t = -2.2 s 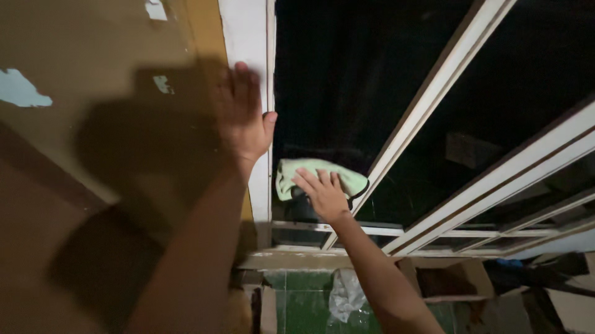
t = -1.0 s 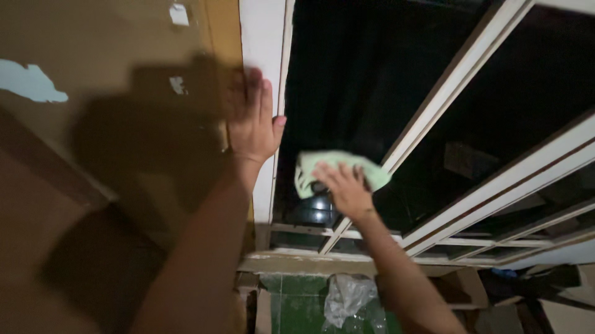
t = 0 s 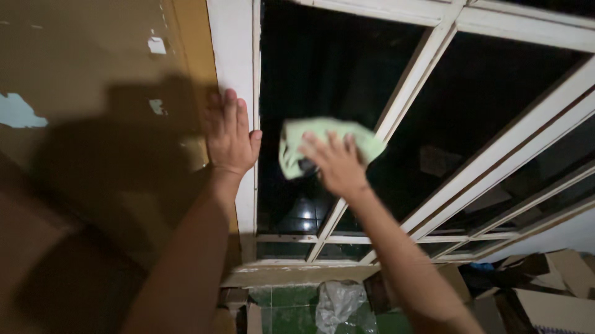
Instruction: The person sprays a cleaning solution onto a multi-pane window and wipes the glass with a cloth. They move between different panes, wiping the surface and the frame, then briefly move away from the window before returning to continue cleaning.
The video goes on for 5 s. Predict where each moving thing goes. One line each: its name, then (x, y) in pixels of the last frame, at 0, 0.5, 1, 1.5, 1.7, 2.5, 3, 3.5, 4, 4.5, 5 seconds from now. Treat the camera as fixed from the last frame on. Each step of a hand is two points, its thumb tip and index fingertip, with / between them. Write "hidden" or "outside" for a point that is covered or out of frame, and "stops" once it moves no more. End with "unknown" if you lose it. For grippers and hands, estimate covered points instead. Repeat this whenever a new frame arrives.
light green cloth with black trim: (327, 145) (313, 134) (344, 123) (322, 157) (317, 181) (306, 182) (342, 75) (319, 190) (342, 91) (314, 187) (326, 101)
right hand: (327, 165)/(297, 145) (300, 166)/(283, 133) (333, 156)/(312, 126) (309, 184)/(296, 157) (320, 197)/(296, 181) (302, 199)/(283, 180) (315, 98)/(307, 63) (324, 200)/(298, 188) (313, 118)/(310, 84) (319, 198)/(290, 185) (303, 123)/(295, 95)

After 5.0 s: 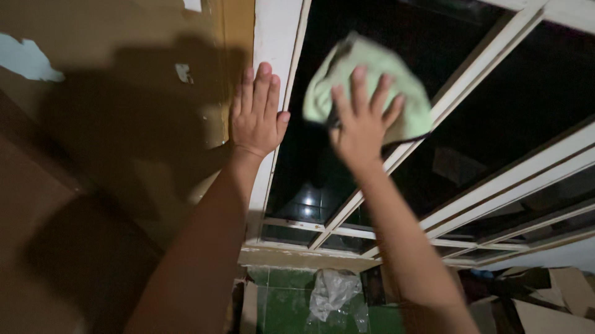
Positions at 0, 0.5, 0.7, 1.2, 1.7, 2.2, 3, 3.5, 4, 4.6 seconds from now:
light green cloth with black trim: (366, 93) (330, 180) (372, 114) (330, 152) (363, 192) (507, 166) (467, 128) (387, 188) (464, 110) (442, 159)
left hand: (287, 110)/(275, 74) (290, 113)/(278, 75) (290, 114)/(277, 76) (291, 104)/(278, 65) (291, 110)/(284, 73) (377, 163)/(383, 119) (381, 143)/(390, 111) (375, 120)/(388, 88) (373, 123)/(385, 90) (371, 124)/(386, 92)
right hand: (336, 112)/(335, 80) (339, 194)/(307, 177) (353, 150)/(340, 114) (328, 174)/(303, 149) (371, 197)/(364, 193) (475, 182)/(486, 166) (432, 145)/(444, 114) (376, 202)/(363, 183) (428, 127)/(436, 97) (428, 177)/(415, 152)

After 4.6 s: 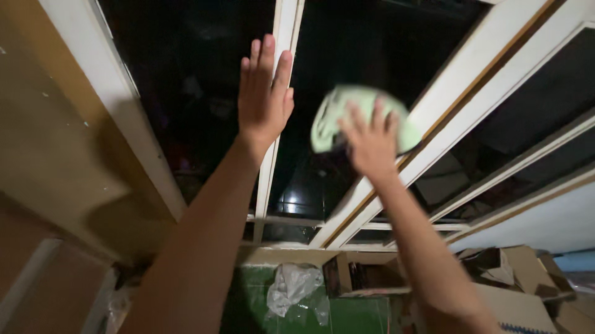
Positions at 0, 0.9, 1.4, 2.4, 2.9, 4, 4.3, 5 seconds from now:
light green cloth with black trim: (363, 121) (364, 135) (334, 122) (321, 145) (369, 123) (388, 80) (334, 111) (374, 118)
left hand: (290, 91)/(288, 51) (290, 83)/(288, 50) (286, 79)/(285, 44) (289, 86)/(287, 55) (291, 88)/(290, 53) (285, 89)/(283, 53) (283, 87)/(277, 46) (286, 92)/(285, 55)
right hand: (354, 140)/(339, 117) (350, 160)/(343, 131) (317, 150)/(308, 120) (306, 169)/(297, 144) (364, 142)/(351, 117) (372, 104)/(369, 67) (320, 136)/(308, 104) (370, 135)/(354, 108)

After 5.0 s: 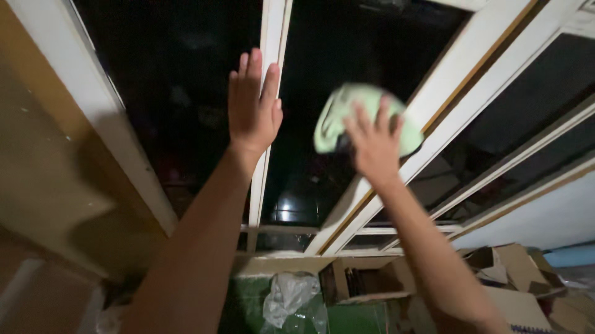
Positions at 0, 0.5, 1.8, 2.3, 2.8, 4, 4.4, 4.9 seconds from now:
light green cloth with black trim: (365, 121) (307, 166) (316, 191) (362, 79) (318, 199) (333, 171) (354, 67) (315, 190)
left hand: (278, 98)/(275, 63) (278, 95)/(275, 60) (277, 97)/(276, 63) (277, 96)/(273, 61) (269, 86)/(275, 60) (273, 98)/(269, 69) (272, 108)/(269, 76) (272, 96)/(270, 64)
right hand: (362, 138)/(345, 112) (301, 185)/(286, 163) (323, 198)/(299, 186) (343, 109)/(342, 65) (325, 207)/(302, 193) (340, 182)/(310, 169) (338, 93)/(329, 53) (320, 198)/(295, 187)

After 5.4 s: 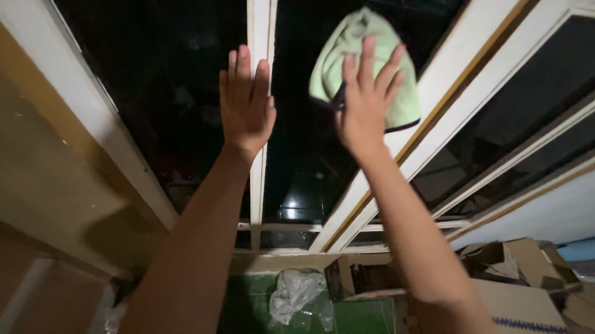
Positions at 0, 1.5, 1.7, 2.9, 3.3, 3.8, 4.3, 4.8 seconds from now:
light green cloth with black trim: (365, 72) (309, 197) (336, 169) (362, 142) (426, 205) outside outside hidden
left hand: (268, 90)/(264, 59) (262, 81)/(258, 52) (268, 95)/(259, 58) (292, 109)/(290, 76) (355, 158)/(347, 130) outside outside unknown
right hand: (350, 96)/(345, 57) (311, 204)/(292, 193) (339, 180)/(318, 164) (360, 159)/(346, 133) (433, 205)/(428, 190) outside unknown

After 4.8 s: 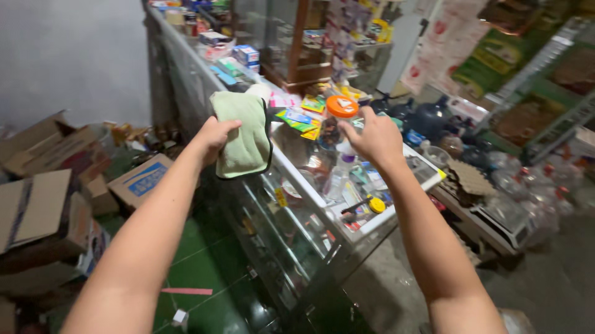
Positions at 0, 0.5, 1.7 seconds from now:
light green cloth with black trim: (242, 134) (240, 145) outside
clear spray bottle with white and purple trigger: (339, 174) (351, 159) outside
left hand: (241, 122)/(245, 120) (241, 132)/(245, 129) outside
right hand: (340, 127)/(358, 116) (348, 141)/(364, 122) outside

